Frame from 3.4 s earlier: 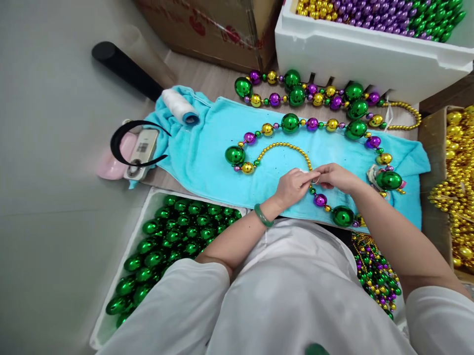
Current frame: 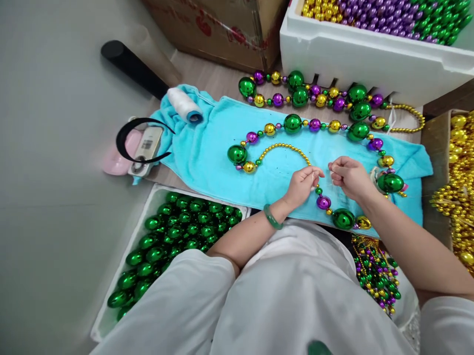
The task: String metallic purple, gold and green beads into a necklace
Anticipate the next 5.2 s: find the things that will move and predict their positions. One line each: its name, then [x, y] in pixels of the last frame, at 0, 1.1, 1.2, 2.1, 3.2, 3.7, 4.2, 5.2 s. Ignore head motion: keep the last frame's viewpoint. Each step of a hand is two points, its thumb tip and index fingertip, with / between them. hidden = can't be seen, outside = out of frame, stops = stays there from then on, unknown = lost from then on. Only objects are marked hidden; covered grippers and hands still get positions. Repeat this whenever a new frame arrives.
purple, gold and green bead necklace: [313, 170] [313, 163] [315, 160] [332, 162] [310, 164] [311, 170] [313, 174] [322, 176]
scissors with cream handles: [378, 178] [378, 178] [378, 178] [378, 178] [378, 178] [385, 201] [376, 198] [351, 192]
left hand: [320, 174]/[321, 179] [324, 180]/[323, 184] [324, 179]/[322, 183] [339, 155]/[336, 151] [316, 171]/[303, 176] [312, 170]/[305, 175] [307, 183]/[307, 181] [317, 184]/[321, 182]
right hand: [327, 172]/[336, 172] [361, 141]/[358, 137] [377, 141]/[375, 133] [321, 179]/[325, 175] [388, 195]/[386, 196] [389, 218]/[388, 216] unknown

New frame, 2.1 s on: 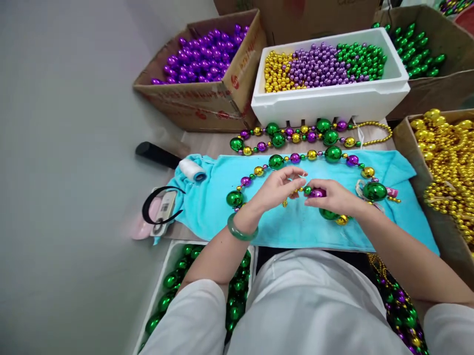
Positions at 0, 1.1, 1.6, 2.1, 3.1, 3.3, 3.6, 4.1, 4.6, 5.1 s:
purple, gold and green bead necklace: [307, 188] [300, 190] [303, 195] [305, 199] [307, 201] [306, 201] [306, 197] stops
scissors with cream handles: [363, 189] [363, 189] [381, 209] [367, 210] [333, 210] [326, 205] [325, 203] [328, 206] stops
left hand: [307, 183]/[308, 178] [305, 196]/[297, 202] [303, 196]/[299, 201] [301, 208]/[301, 206] [305, 209]/[308, 207] [307, 208]/[307, 204] [310, 201]/[310, 198] [309, 193]/[308, 195] stops
right hand: [302, 206]/[307, 200] [384, 203]/[384, 204] [394, 227]/[394, 224] unknown

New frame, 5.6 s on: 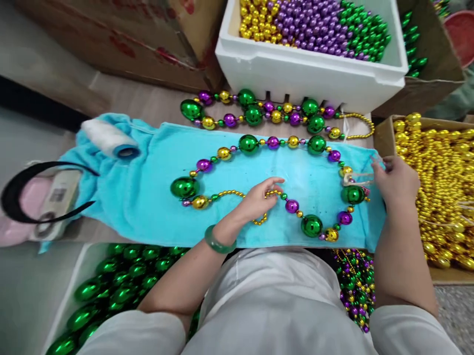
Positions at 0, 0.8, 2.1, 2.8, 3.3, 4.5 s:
slim pink lighter with orange tip: hidden [364, 196] [347, 183] [290, 182] [285, 190] [288, 188]
left hand: [278, 198]/[285, 182] [278, 195]/[281, 188] [285, 201]/[285, 195] [276, 198]/[275, 186] [268, 196]/[269, 186] [281, 199]/[280, 186]
right hand: [369, 165]/[374, 162] [375, 179]/[373, 179] [346, 194]/[342, 183] [287, 187]/[289, 185] [282, 194]/[279, 196] [283, 183]/[288, 195]

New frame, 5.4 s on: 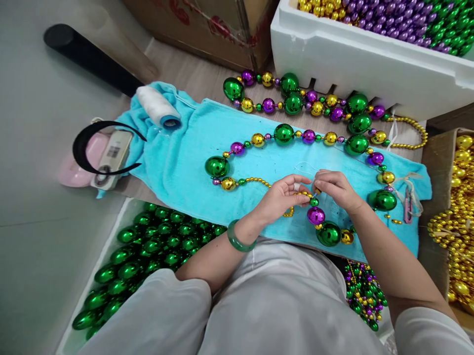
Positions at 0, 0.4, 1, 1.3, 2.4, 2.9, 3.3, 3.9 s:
purple, gold and green bead necklace: [307, 190] [305, 193] [306, 198] [304, 189] hidden hidden hidden outside
slim pink lighter with orange tip: [319, 186] [330, 181] [423, 210] [406, 216] [407, 229] [407, 229] [407, 229] hidden
left hand: [312, 200]/[311, 184] [310, 204]/[311, 184] [312, 215]/[315, 194] [307, 197]/[312, 183] unknown
right hand: [313, 183]/[317, 196] [333, 175]/[324, 186] [405, 212]/[412, 205] [400, 215]/[402, 212] unknown

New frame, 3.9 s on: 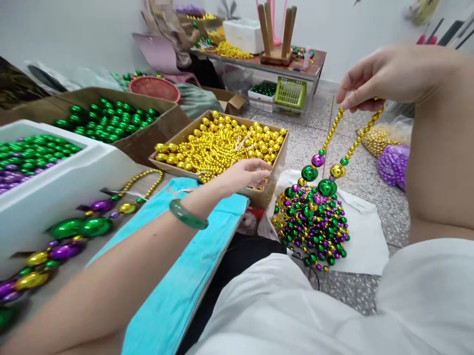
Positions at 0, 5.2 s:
purple, gold and green bead necklace: [326, 173] outside
left hand: [274, 176]/[274, 173] outside
right hand: [344, 108]/[340, 109] [155, 166]/[149, 169]

